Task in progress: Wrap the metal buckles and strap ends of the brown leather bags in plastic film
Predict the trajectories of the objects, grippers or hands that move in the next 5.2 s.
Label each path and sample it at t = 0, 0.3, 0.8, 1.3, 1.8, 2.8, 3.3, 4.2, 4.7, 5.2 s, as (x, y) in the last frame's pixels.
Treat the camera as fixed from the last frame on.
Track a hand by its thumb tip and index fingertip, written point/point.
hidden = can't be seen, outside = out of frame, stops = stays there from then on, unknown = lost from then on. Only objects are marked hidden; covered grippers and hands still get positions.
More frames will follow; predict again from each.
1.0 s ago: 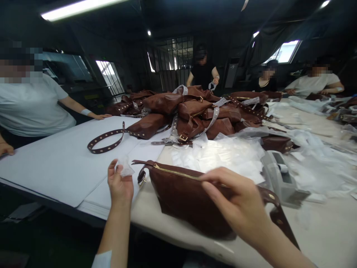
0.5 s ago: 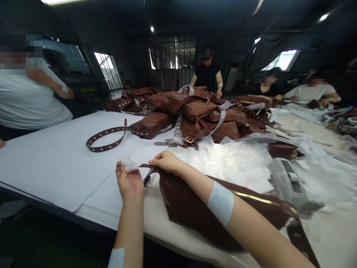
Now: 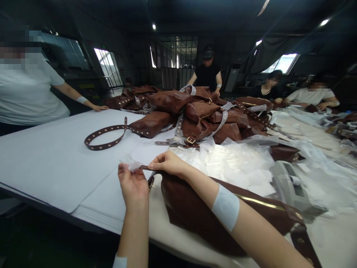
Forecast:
brown leather bag with studded strap: (204, 217) (204, 216) (206, 214) (212, 213) (213, 212) (213, 212) (212, 212) (217, 211) (295, 204) (261, 191)
small plastic film sleeve: (132, 163) (130, 162) (143, 159) (153, 160) (162, 162) (171, 154) (168, 157) (170, 161) hidden hidden
left hand: (126, 163)/(122, 165) (127, 162)/(122, 165) (147, 162)/(134, 164) (156, 166)/(146, 166) (160, 166)/(154, 164) (154, 164)/(145, 164) (165, 162)/(162, 161) unknown
right hand: (146, 168)/(151, 169) (147, 168)/(150, 168) (156, 158)/(156, 160) (160, 159)/(162, 156) (173, 163)/(171, 164) (173, 158)/(173, 163) (171, 162)/(171, 166) (169, 170)/(171, 166) (325, 245)/(318, 235) outside

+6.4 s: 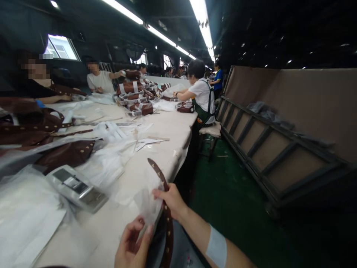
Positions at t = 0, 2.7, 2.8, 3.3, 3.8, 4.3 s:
brown leather bag with studded strap: (167, 227) (124, 213) outside hidden hidden outside
long plastic film sleeve: (142, 208) hidden (59, 236) (26, 249) (27, 252) (24, 255)
right hand: (149, 192)/(154, 195) (130, 223)/(132, 221) (150, 204)/(144, 221) (154, 227)/(156, 230) (148, 241)/(151, 241) (150, 245)/(153, 245)

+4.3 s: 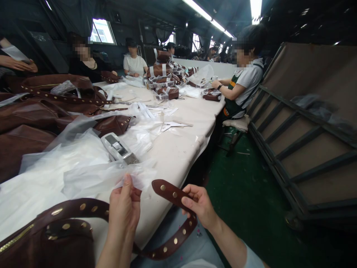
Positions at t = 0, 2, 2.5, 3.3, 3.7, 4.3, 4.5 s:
brown leather bag with studded strap: (47, 246) outside outside outside outside outside outside
long plastic film sleeve: (103, 177) (192, 185) (182, 174) (160, 175) (170, 181) (181, 172) (175, 170)
left hand: (134, 172)/(130, 181) (193, 223)/(189, 233) (179, 202)/(179, 195) (154, 211)/(157, 190) (167, 211)/(171, 192) (162, 204)/(166, 198) (157, 199)/(153, 183)

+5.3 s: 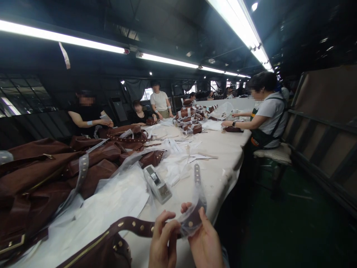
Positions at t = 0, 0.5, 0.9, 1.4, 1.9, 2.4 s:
brown leather bag with studded strap: (103, 253) (90, 267) outside outside outside outside
left hand: (171, 229)/(179, 226) (177, 234)/(175, 226) (178, 234)/(176, 233) (178, 235)/(176, 236) stops
right hand: (201, 207)/(187, 204) (195, 209)/(190, 205) (194, 213)/(190, 209) (194, 215)/(189, 211) stops

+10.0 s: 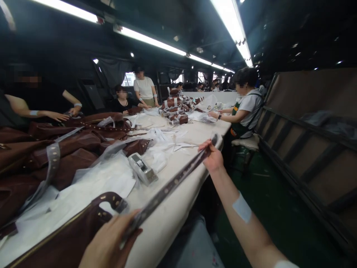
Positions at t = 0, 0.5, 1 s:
brown leather bag with studded strap: (70, 244) outside outside
long plastic film sleeve: (167, 190) (179, 193) (172, 211)
left hand: (141, 227)/(142, 213) (109, 249)/(125, 217) unknown
right hand: (205, 142)/(209, 140) (195, 151)/(197, 154) (177, 186)/(180, 175)

